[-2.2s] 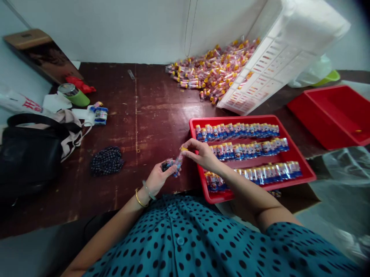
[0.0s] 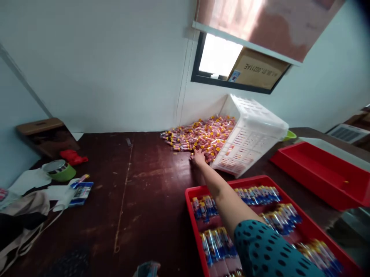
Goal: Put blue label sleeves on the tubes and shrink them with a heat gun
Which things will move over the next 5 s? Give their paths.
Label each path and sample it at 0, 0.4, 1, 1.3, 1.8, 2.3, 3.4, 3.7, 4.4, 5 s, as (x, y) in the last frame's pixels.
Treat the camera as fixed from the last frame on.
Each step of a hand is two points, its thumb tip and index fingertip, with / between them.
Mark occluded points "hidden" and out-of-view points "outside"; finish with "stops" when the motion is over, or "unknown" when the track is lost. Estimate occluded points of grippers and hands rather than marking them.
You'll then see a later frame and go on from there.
yellow-capped tube: hidden hidden outside (183, 254) hidden hidden (182, 263) (186, 265) outside outside
yellow-capped tube: hidden hidden (171, 260) (200, 240) outside outside (199, 242) (205, 236) (207, 256) outside
right hand: (192, 156)/(196, 151) (189, 171)/(189, 163) outside/(166, 266) (188, 260)/(187, 246) outside outside (189, 260)/(187, 246) (195, 253)/(191, 238) (197, 272)/(196, 263) outside

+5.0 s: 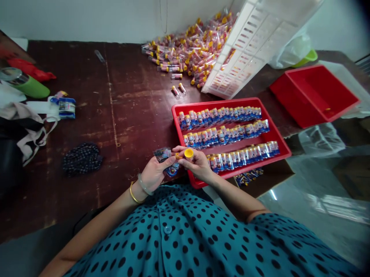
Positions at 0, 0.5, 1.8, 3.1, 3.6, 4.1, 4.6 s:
stack of blue label sleeves: (162, 155) (164, 148) (179, 157) (157, 155) (159, 156) (170, 157) (171, 155)
yellow-capped tube: (175, 164) (177, 155) (230, 131) hidden hidden hidden hidden
yellow-capped tube: (189, 155) (196, 157) (240, 123) (183, 138) (177, 144) (182, 156) (181, 160)
blue label sleeve: (173, 169) (176, 159) (229, 134) hidden hidden hidden hidden
blue label sleeve: hidden hidden hidden (170, 150) (173, 154) (180, 168) (180, 166)
left hand: (177, 157)/(178, 155) (178, 148)/(179, 145) (189, 155)/(190, 157) (173, 157)/(167, 160) (176, 158)/(171, 159) (182, 157)/(184, 157) (183, 153)/(183, 154)
right hand: (179, 163)/(176, 156) (186, 160)/(186, 154) (235, 124)/(237, 122) (185, 135)/(184, 129) (180, 141)/(180, 133) (185, 150)/(186, 148) (183, 161)/(184, 155)

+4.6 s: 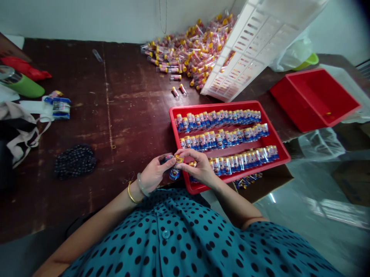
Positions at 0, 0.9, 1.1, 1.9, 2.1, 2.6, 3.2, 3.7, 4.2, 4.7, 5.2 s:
stack of blue label sleeves: (166, 160) (161, 157) (147, 155) (116, 159) (117, 162) (127, 170) (130, 167) (134, 165) (136, 164) (141, 164) (148, 164)
yellow-capped tube: (176, 166) (215, 114) hidden hidden hidden hidden hidden hidden hidden hidden hidden
yellow-capped tube: (175, 92) (175, 92) (175, 92) (156, 135) (157, 150) (153, 146) (155, 143) (160, 142) (157, 145) (156, 152) (159, 163)
yellow-capped tube: (183, 90) (183, 90) (179, 89) (167, 128) hidden hidden hidden hidden hidden hidden hidden
blue label sleeve: (175, 172) (215, 117) hidden hidden hidden hidden hidden hidden hidden hidden hidden
blue label sleeve: hidden hidden hidden (132, 158) (135, 159) (142, 167) (146, 164) (148, 163) (149, 162) (152, 162) (150, 179)
left hand: (178, 159)/(179, 159) (166, 151)/(171, 153) (154, 149)/(157, 154) (129, 154)/(127, 155) (132, 158)/(129, 157) (141, 168)/(141, 171) (148, 167)/(143, 170) (151, 169)/(145, 169) (152, 168)/(146, 166) (155, 168)/(151, 166) (158, 166)/(163, 163)
right hand: (178, 167)/(180, 160) (210, 108)/(210, 104) (178, 90)/(180, 87) (147, 134)/(142, 129) (149, 150)/(147, 149) (147, 145)/(145, 140) (152, 137)/(155, 133) (157, 135)/(158, 132) (155, 139)/(155, 134) (152, 149)/(154, 140) (162, 157)/(167, 159)

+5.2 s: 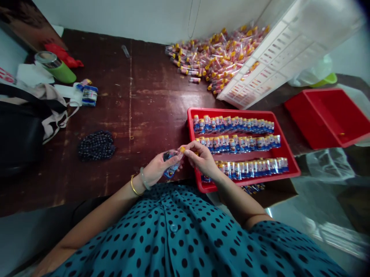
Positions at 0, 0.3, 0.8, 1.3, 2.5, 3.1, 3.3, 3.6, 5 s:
stack of blue label sleeves: (169, 156) (169, 161) (176, 158) (178, 157) (181, 149) (174, 153) (170, 156) (169, 157) (172, 160)
yellow-capped tube: (177, 158) (183, 157) (185, 162) (186, 162) hidden hidden hidden hidden hidden
yellow-capped tube: hidden hidden hidden hidden (203, 147) (203, 149) (200, 146) (197, 143) (190, 152)
blue label sleeve: (171, 170) (176, 169) (182, 168) (184, 166) hidden hidden hidden hidden hidden
blue label sleeve: hidden hidden hidden hidden hidden (187, 155) (184, 157) (183, 159) (183, 166)
left hand: (180, 159)/(182, 158) (181, 167)/(182, 165) (189, 162)/(189, 161) (191, 160)/(191, 158) (194, 151)/(188, 150) (187, 156)/(184, 159) (185, 163)/(178, 165) (184, 165)/(175, 163) (185, 171)/(178, 168)
right hand: (185, 151)/(187, 154) (190, 150)/(192, 153) (190, 164)/(190, 158) (192, 160)/(191, 159) (193, 150)/(194, 153) (200, 143)/(199, 139) (203, 140)/(201, 136) (201, 136)/(201, 133) (196, 141)/(200, 135)

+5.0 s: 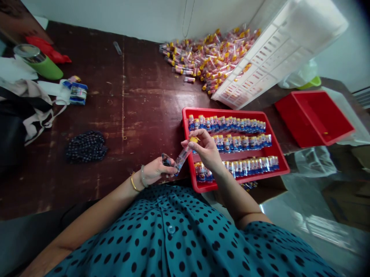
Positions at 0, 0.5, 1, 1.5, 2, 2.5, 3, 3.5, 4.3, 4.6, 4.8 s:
stack of blue label sleeves: (167, 161) (168, 161) (175, 159) (177, 162) (179, 163) (180, 159) (181, 158) (181, 157) (159, 153) (143, 145) (124, 134)
yellow-capped tube: (185, 152) (185, 155) (188, 167) (188, 165) (190, 168) (190, 165) (190, 165) (191, 162) hidden hidden hidden
yellow-capped tube: (190, 80) (190, 80) (190, 80) (190, 80) (190, 80) (190, 80) (190, 80) (190, 80) (190, 80) (190, 80) (182, 78)
blue label sleeve: (177, 167) (179, 165) (182, 177) (185, 172) (188, 173) (189, 169) (188, 170) (189, 167) hidden hidden hidden
left hand: (179, 172)/(173, 169) (180, 172)/(175, 170) (187, 163)/(188, 162) (190, 167)/(190, 164) (193, 168)/(192, 165) (193, 166)/(191, 160) (194, 164)/(193, 161) (195, 163)/(192, 159) (166, 146)/(168, 148) unknown
right hand: (191, 141)/(195, 136) (187, 147)/(190, 142) (192, 160)/(196, 160) (192, 168)/(193, 160) (193, 167)/(193, 166) (196, 166)/(197, 153) (195, 165)/(194, 158) (194, 163)/(192, 155) (210, 96)/(209, 95) (187, 76)/(186, 72) (174, 73)/(175, 72)

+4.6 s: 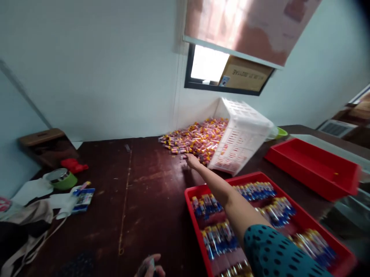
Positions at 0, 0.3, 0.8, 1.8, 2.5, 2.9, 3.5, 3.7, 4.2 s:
stack of blue label sleeves: (149, 275) (127, 260) (130, 275) outside outside outside outside outside outside
yellow-capped tube: (184, 157) (181, 158) hidden hidden (177, 249) (185, 262) outside outside outside
blue label sleeve: hidden hidden (148, 265) outside outside outside outside outside outside
right hand: (185, 160)/(184, 157) (174, 161)/(175, 159) (150, 258)/(153, 257) outside (179, 268)/(175, 252) outside/(188, 275) outside outside/(200, 258) outside

